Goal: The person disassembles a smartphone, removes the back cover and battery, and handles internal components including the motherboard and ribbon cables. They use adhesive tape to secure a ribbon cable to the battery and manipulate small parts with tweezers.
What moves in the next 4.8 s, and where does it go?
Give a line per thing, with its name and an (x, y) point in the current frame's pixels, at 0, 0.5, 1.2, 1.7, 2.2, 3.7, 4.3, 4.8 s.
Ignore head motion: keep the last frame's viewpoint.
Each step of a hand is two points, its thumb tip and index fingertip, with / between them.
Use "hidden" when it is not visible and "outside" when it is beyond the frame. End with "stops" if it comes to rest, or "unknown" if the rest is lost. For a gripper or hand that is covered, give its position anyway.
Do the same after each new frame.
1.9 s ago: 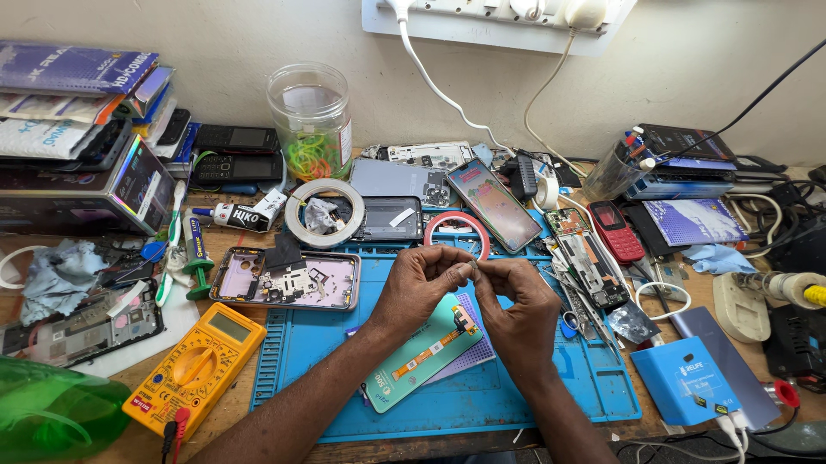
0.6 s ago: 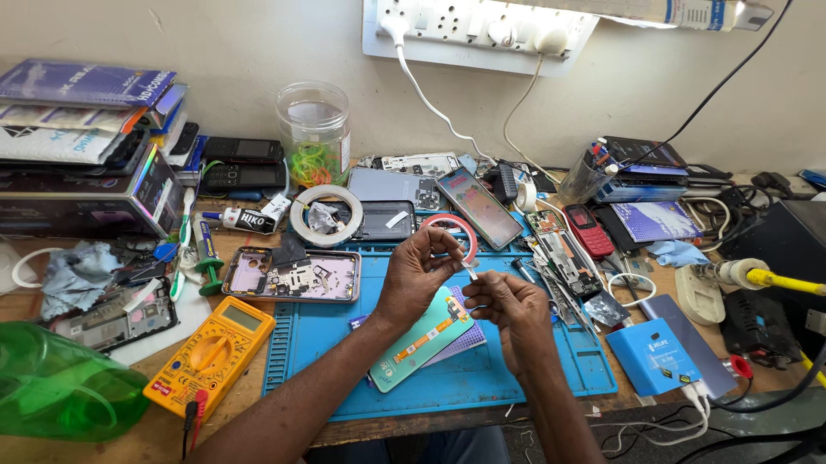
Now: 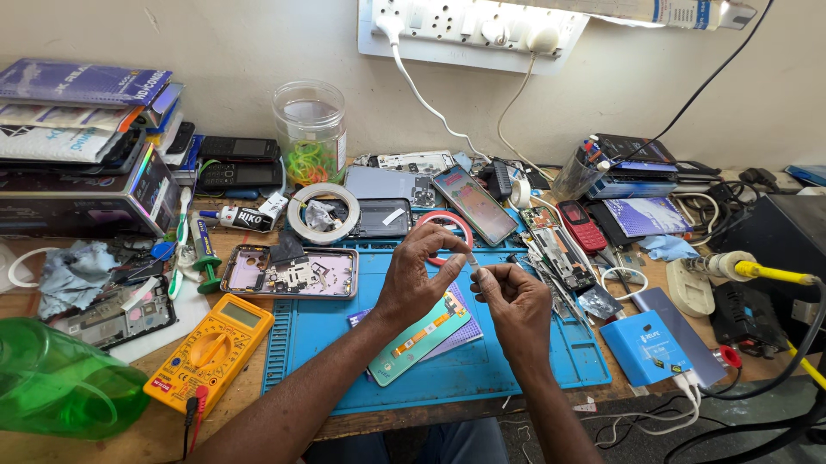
small dark adhesive tape strip: (471, 259) (466, 262) (454, 249) (459, 253) (460, 263) (462, 257) (461, 262) (465, 267)
small white tape backing strip: (476, 268) (474, 272) (499, 288) stops
left hand: (464, 260)/(466, 254) (461, 256)/(459, 256) (439, 234)/(447, 245) (449, 246)/(453, 252) (448, 247)/(454, 253) (448, 248)/(447, 253) (442, 248)/(450, 255) (444, 236)/(442, 237)
right hand: (480, 273)/(476, 273) (480, 275)/(477, 276) (527, 292)/(535, 260) (483, 273)/(463, 256) (480, 284)/(474, 270) (474, 275)/(480, 255) (475, 279)/(476, 267) (475, 283)/(477, 271)

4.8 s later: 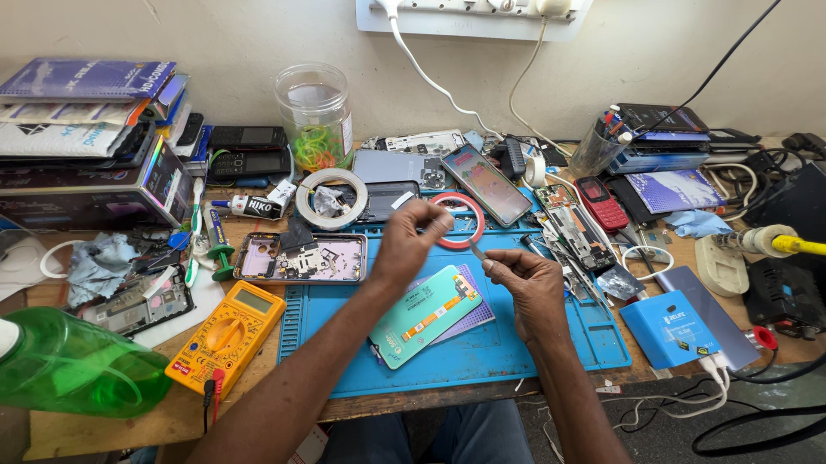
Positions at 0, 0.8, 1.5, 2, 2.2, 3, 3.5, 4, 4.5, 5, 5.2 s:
teal phone display panel with orange ribbon cable: (426, 316) (437, 313) (488, 298) (467, 293) (459, 281) (453, 249) (444, 282) stops
small dark adhesive tape strip: (476, 251) (511, 295) (549, 253) (502, 243) (506, 217) (501, 204) (468, 234) stops
left hand: (452, 220)/(450, 221) (458, 325)/(436, 276) (482, 267)/(480, 243) (470, 256)/(467, 235) (460, 237)/(455, 214) (454, 224)/(446, 207) (455, 254)/(442, 203) (453, 252)/(452, 218) (451, 246)/(447, 228) (451, 245)/(445, 216) (453, 248)/(444, 208)
right hand: (486, 268)/(489, 255) (523, 317)/(524, 304) (568, 275)/(567, 257) (520, 256)/(513, 237) (529, 243)/(527, 227) (523, 222)/(520, 205) (493, 247)/(481, 230) (496, 245)/(477, 229) (489, 241)/(482, 231) (490, 241)/(479, 227) (490, 241)/(474, 228)

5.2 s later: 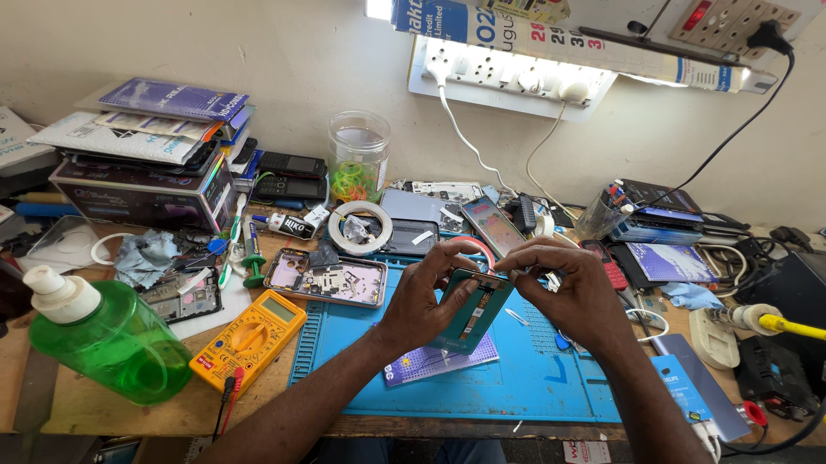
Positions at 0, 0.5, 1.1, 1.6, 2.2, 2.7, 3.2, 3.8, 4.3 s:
left hand: (477, 282)/(475, 246) (470, 280)/(470, 244) (468, 281)/(466, 244) (469, 280)/(466, 245) (470, 281)/(468, 251) (469, 280)/(472, 256) (468, 263)/(467, 263) stops
right hand: (511, 280)/(499, 267) (517, 284)/(488, 262) (508, 278)/(478, 261) (506, 279)/(476, 261) (505, 276)/(476, 258) (505, 273)/(491, 262) (504, 278)/(497, 261) (506, 280)/(498, 266) (510, 278)/(505, 264)

